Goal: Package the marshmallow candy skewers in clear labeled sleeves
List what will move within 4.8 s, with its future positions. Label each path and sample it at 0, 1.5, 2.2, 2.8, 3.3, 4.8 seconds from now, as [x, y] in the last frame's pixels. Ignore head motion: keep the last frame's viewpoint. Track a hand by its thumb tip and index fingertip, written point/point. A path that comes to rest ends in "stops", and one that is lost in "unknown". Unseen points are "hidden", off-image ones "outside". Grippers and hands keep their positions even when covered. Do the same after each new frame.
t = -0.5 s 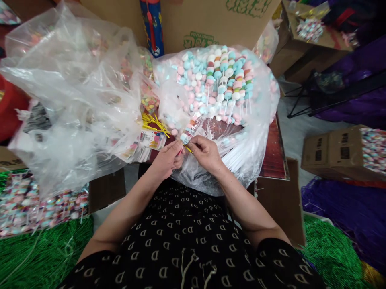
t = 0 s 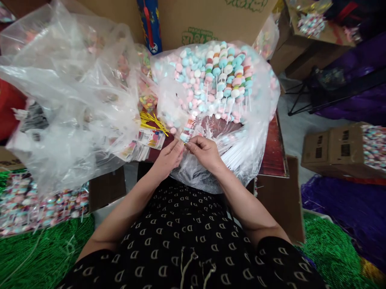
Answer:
marshmallow skewer in clear sleeve: [187, 132] [183, 128] [188, 130] [187, 127] [182, 117] [194, 135]
gold twist tie: [185, 144] [183, 143] [185, 142] [181, 138] [179, 135] [194, 145]
left hand: [185, 140]/[182, 152] [180, 143]/[179, 146] [187, 143]/[183, 145] [185, 141]/[180, 143] [182, 135]/[179, 139] [195, 143]/[194, 132]
right hand: [183, 142]/[187, 149] [183, 147]/[179, 143] [188, 143]/[186, 146] [188, 142]/[179, 138] [184, 134]/[182, 137] [201, 136]/[197, 141]

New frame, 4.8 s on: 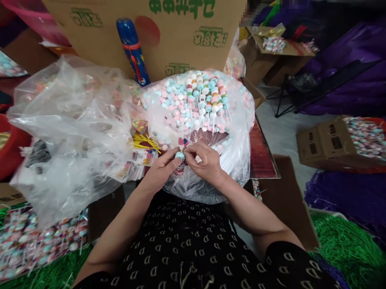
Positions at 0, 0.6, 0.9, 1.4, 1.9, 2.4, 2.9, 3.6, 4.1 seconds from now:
marshmallow skewer in clear sleeve: [181, 151] [210, 166] [297, 188] hidden hidden hidden hidden hidden hidden
gold twist tie: [182, 160] [212, 191] [297, 205] hidden hidden hidden hidden hidden hidden
clear labeled sleeve: hidden hidden hidden hidden hidden [132, 152] [170, 153] [183, 153] [180, 148]
left hand: [182, 158]/[182, 148] [197, 172]/[214, 176] unknown
right hand: [186, 151]/[183, 156] [218, 179]/[212, 178] [297, 198]/[294, 200] unknown

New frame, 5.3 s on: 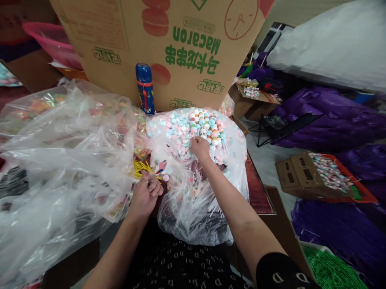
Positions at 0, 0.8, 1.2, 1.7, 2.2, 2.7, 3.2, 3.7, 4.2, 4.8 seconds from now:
clear labeled sleeve: [158, 171] [175, 180] [191, 192] [189, 197] [177, 183] [183, 186] [196, 193] [199, 195] [197, 197] [201, 198]
pastel marshmallow skewer: [195, 128] [208, 171] [202, 166] [195, 168] [210, 188] [210, 193] [210, 175] [219, 167] [201, 175] [207, 168]
left hand: [148, 167]/[151, 182] [159, 168]/[159, 187] [179, 184]/[175, 195] [180, 184]/[177, 193] [165, 170]/[164, 187] [174, 173]/[169, 183] [185, 184]/[179, 191] [186, 186]/[180, 194] [197, 200]/[194, 193] [194, 190]/[187, 200]
right hand: [193, 139]/[190, 144] [220, 192]/[213, 191] [211, 193]/[202, 191] [208, 195]/[201, 194] [226, 211]/[219, 211] [231, 212]/[224, 213] [227, 201]/[216, 198] [229, 195]/[220, 195] [215, 198]/[208, 199] [219, 197]/[209, 196]

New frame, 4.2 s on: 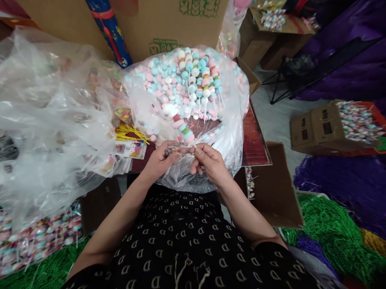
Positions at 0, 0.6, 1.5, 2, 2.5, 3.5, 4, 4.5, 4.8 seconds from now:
clear labeled sleeve: [179, 151] [183, 151] [168, 144] [173, 145] [174, 145] [187, 150] [187, 156] [190, 156] [175, 147]
pastel marshmallow skewer: [180, 126] [186, 118] [198, 149] [203, 151] [203, 150] [206, 118] [190, 126] [191, 123] [207, 129]
left hand: [180, 154]/[179, 148] [175, 144]/[172, 156] [157, 127]/[156, 152] [160, 128]/[156, 150] [162, 131]/[157, 150] [171, 145]/[168, 156] [187, 156]/[187, 152] [183, 149]/[179, 154] [171, 141]/[165, 146]
right hand: [194, 148]/[191, 151] [198, 146]/[193, 149] [219, 165]/[214, 168] [226, 164]/[220, 168] [226, 164]/[219, 166] [210, 148]/[205, 149] [198, 151]/[194, 153] [202, 150]/[197, 152] [220, 156]/[213, 159]

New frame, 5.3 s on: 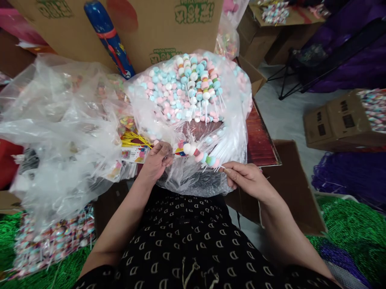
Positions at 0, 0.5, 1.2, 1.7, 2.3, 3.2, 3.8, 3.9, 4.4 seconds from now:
clear labeled sleeve: [175, 149] [183, 156] [177, 148] [177, 145] [173, 139] [170, 139] [167, 132] [162, 136] [163, 140]
pastel marshmallow skewer: [201, 156] [202, 161] [198, 156] [191, 154] [185, 148] [180, 147] [174, 141] [169, 143] [170, 147]
left hand: [170, 145]/[166, 150] [177, 152]/[176, 155] [144, 133]/[171, 129] [179, 137]/[181, 137] [170, 133]/[180, 127] [174, 132]/[177, 137] [179, 137]/[182, 138] [160, 130]/[171, 128] [168, 133]/[173, 144]
right hand: [224, 170]/[218, 173] [226, 166]/[221, 169] [217, 166]/[212, 168] [210, 167]/[204, 168] [202, 164]/[196, 164] [196, 162]/[189, 164] [195, 164]/[188, 166] [194, 166]/[188, 168] [193, 168]/[187, 167]

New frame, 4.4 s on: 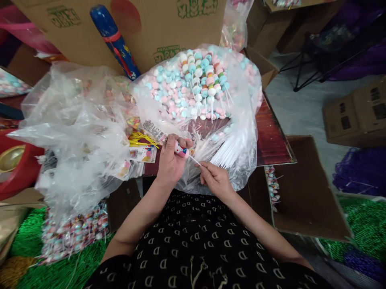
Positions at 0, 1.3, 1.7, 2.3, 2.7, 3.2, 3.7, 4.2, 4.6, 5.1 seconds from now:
clear labeled sleeve: [168, 140] [169, 138] [166, 138] [176, 144] [176, 143] [168, 137] [169, 136] [166, 132] [182, 129] [171, 128]
pastel marshmallow skewer: [176, 146] [177, 144] [172, 146] [180, 151] [179, 151] [173, 141] [168, 134] [166, 131] [180, 125] [168, 126]
left hand: [173, 132]/[178, 143] [169, 127]/[175, 126] [171, 130]/[177, 135] [184, 138]/[188, 144] [184, 137]/[188, 143] [175, 125]/[176, 130] [177, 127]/[182, 127] [177, 128]/[181, 132] [193, 139]/[192, 151] [189, 147]/[186, 156]
right hand: [199, 167]/[193, 166] [201, 165]/[194, 163] [192, 176]/[182, 170] [191, 160]/[188, 163] [191, 159]/[189, 161] [197, 161]/[189, 151] [190, 160]/[183, 164] [186, 157]/[180, 160] [197, 152]/[189, 156] [192, 150]/[187, 151]

